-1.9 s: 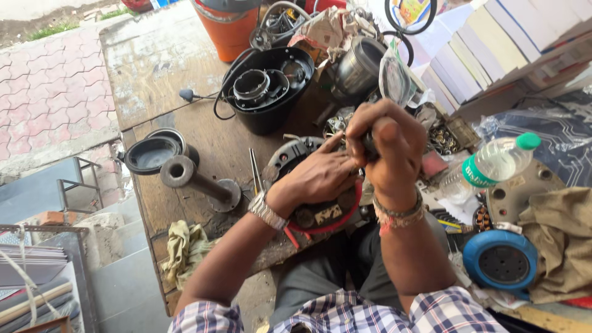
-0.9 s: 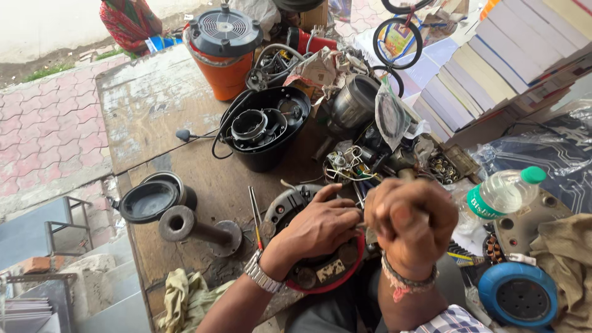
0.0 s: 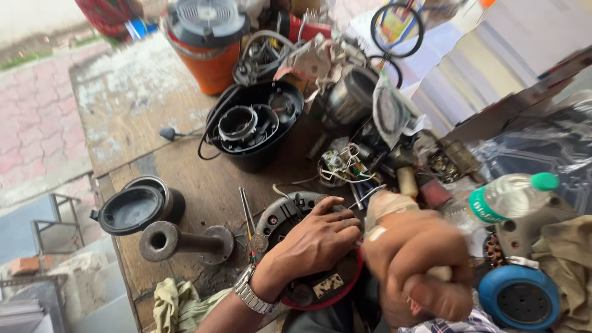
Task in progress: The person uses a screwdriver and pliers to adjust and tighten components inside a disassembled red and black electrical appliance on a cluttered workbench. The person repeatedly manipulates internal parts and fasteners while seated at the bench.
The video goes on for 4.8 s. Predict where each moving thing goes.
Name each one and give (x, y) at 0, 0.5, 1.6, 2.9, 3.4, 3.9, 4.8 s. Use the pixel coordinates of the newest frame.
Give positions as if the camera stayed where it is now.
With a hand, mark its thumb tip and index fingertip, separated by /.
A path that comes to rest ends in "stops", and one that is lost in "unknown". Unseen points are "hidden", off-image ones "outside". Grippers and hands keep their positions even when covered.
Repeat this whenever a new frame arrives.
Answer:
large screwdriver with black and orange handle: (383, 270) (385, 269) (394, 266) (373, 258) (408, 265) (400, 253) (449, 209)
left hand: (353, 250)/(354, 245) (359, 257)/(361, 246) (357, 245)/(361, 239) (356, 245)/(357, 237) (357, 243)/(352, 240) (354, 241)/(353, 237) (329, 228)/(346, 217)
right hand: (423, 290)/(403, 285) (443, 274)/(404, 252) (428, 239)/(395, 230) (433, 289)/(412, 280) (420, 279)/(434, 279) (430, 266)/(431, 263) (482, 223)/(509, 204)

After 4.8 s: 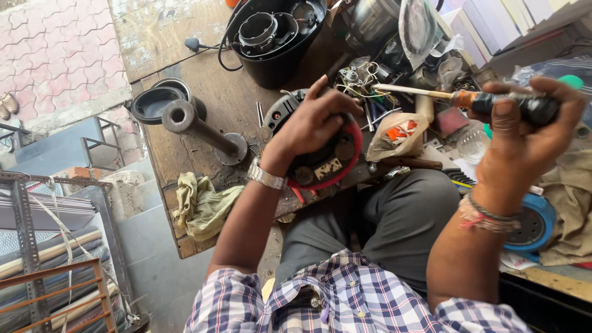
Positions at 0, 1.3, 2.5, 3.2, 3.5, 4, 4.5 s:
red and black mixer grinder base: (314, 139) (334, 143) (320, 142) stops
large screwdriver with black and orange handle: (462, 98) (450, 138) (422, 194) (412, 211) (437, 193) (441, 182) (443, 182)
left hand: (339, 121)/(357, 109) (377, 175)/(350, 159) (343, 202)/(341, 184) (340, 233)/(337, 226) (324, 201)/(307, 205) (343, 179)/(327, 150) (364, 177)/(356, 146)
right hand: (494, 106)/(527, 93) (451, 149)/(472, 152) (462, 195)/(460, 184) (445, 201)/(440, 194) (466, 194)/(473, 189) (470, 189)/(482, 187) (471, 189)/(483, 186)

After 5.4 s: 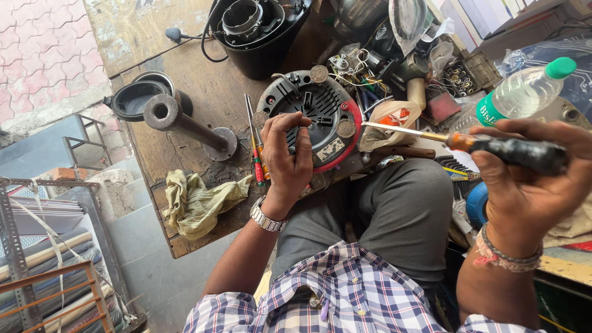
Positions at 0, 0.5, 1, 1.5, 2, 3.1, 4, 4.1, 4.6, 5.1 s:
large screwdriver with black and orange handle: (458, 142) (436, 137) (413, 134) (385, 96) (379, 89) (402, 121) (390, 142) (382, 137) (428, 167) (444, 173)
left hand: (303, 129)/(301, 116) (303, 130)/(300, 116) (305, 129)/(302, 116) (304, 128)/(303, 116) (302, 126)/(301, 117) (312, 129)/(312, 121) (316, 145)/(320, 133) (316, 147)/(322, 134) (315, 151)/(322, 143) (381, 271)/(398, 274)
right hand: (478, 153)/(541, 135) (452, 151)/(499, 127) (422, 150)/(450, 112) (384, 111)/(400, 67) (370, 103)/(387, 60) (423, 135)/(406, 116) (423, 151)/(413, 142) (410, 140)/(407, 135) (433, 185)/(435, 160) (443, 184)/(449, 171)

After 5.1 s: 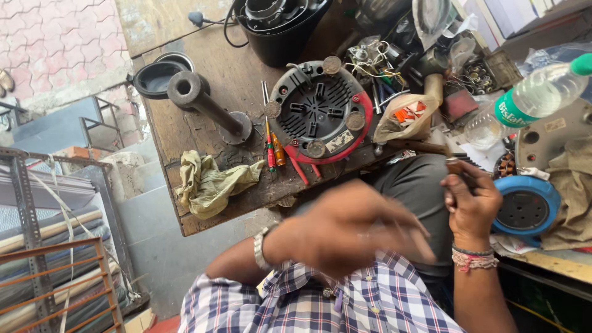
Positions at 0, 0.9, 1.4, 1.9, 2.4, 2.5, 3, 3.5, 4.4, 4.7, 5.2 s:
red and black mixer grinder base: (320, 111) (320, 111) (315, 116) (316, 111) (317, 109) (319, 109) (323, 108) (330, 114) (318, 113) (308, 103) (317, 101)
large screwdriver with black and orange handle: (453, 166) (452, 157) (381, 58) (356, 44) (356, 44) (357, 43) outside (378, 1) (471, 52) (481, 80) (437, 117)
left hand: (387, 247)/(404, 251) (522, 269)/(554, 242) (373, 96)/(379, 83) (355, 90)/(362, 75) (359, 90)/(365, 79) (362, 88)/(366, 80) (370, 84)/(361, 81) (367, 96)/(370, 90) (356, 91)/(358, 74) (325, 56)/(306, 51) (294, 84)/(268, 69)
right hand: (452, 177)/(458, 165) (450, 170)/(465, 157) (383, 67)/(409, 7) (358, 52)/outside (364, 54)/outside (364, 54)/outside outside outside (486, 54)/(545, 29) (489, 92)/(521, 93) (440, 134)/(470, 134)

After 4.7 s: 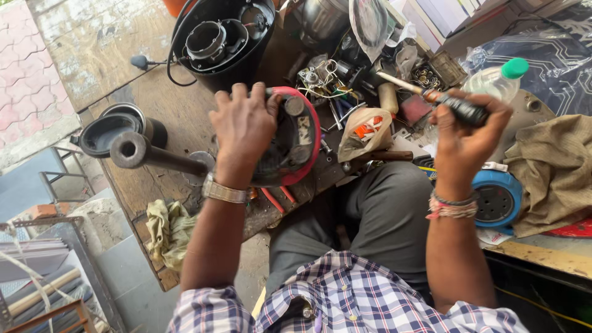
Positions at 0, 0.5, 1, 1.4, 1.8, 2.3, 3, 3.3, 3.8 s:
red and black mixer grinder base: (273, 137) (282, 130) (282, 129) (282, 128) (284, 115) stops
large screwdriver with black and orange handle: (432, 96) (399, 133) (392, 137) (391, 138) (385, 195) (366, 210) (363, 210) (367, 209) (379, 203)
left hand: (279, 94)/(260, 90) (254, 124)/(227, 111) (298, 192)/(294, 155) (300, 182)/(294, 156) (320, 158)/(303, 136) (298, 183)/(295, 153) (314, 168)/(307, 136) stops
right hand: (442, 107)/(471, 105) (406, 149)/(433, 146) (399, 150)/(425, 145) (400, 153)/(426, 148) (390, 211)/(396, 190) (368, 223)/(371, 206) (366, 225)/(367, 209) (371, 223)/(373, 208) (380, 215)/(382, 198)

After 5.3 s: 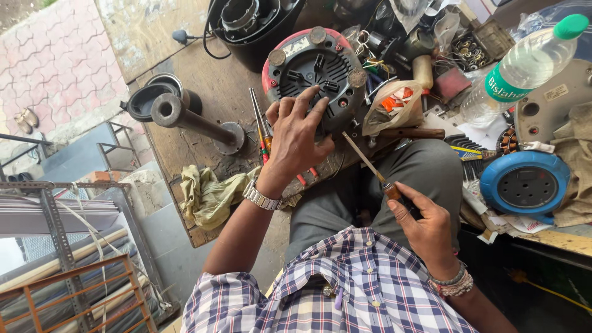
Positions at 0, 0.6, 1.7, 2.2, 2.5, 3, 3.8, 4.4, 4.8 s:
large screwdriver with black and orange handle: (389, 190) (389, 186) (404, 167) (399, 180) (389, 187) (389, 185) (395, 163) (360, 161) (349, 167)
left hand: (328, 141)/(325, 100) (335, 139)/(324, 103) (336, 132)/(322, 99) (326, 141)/(322, 108) (326, 141)/(323, 107) (324, 141)/(320, 108) (322, 138)/(317, 108) (323, 154)/(321, 117) (319, 142)/(318, 109)
right hand: (390, 205)/(396, 184) (388, 201)/(395, 182) (408, 184)/(417, 162) (398, 193)/(406, 172) (387, 202)/(396, 179) (388, 197)/(391, 181) (395, 175)/(410, 166) (359, 174)/(364, 150) (344, 178)/(346, 160)

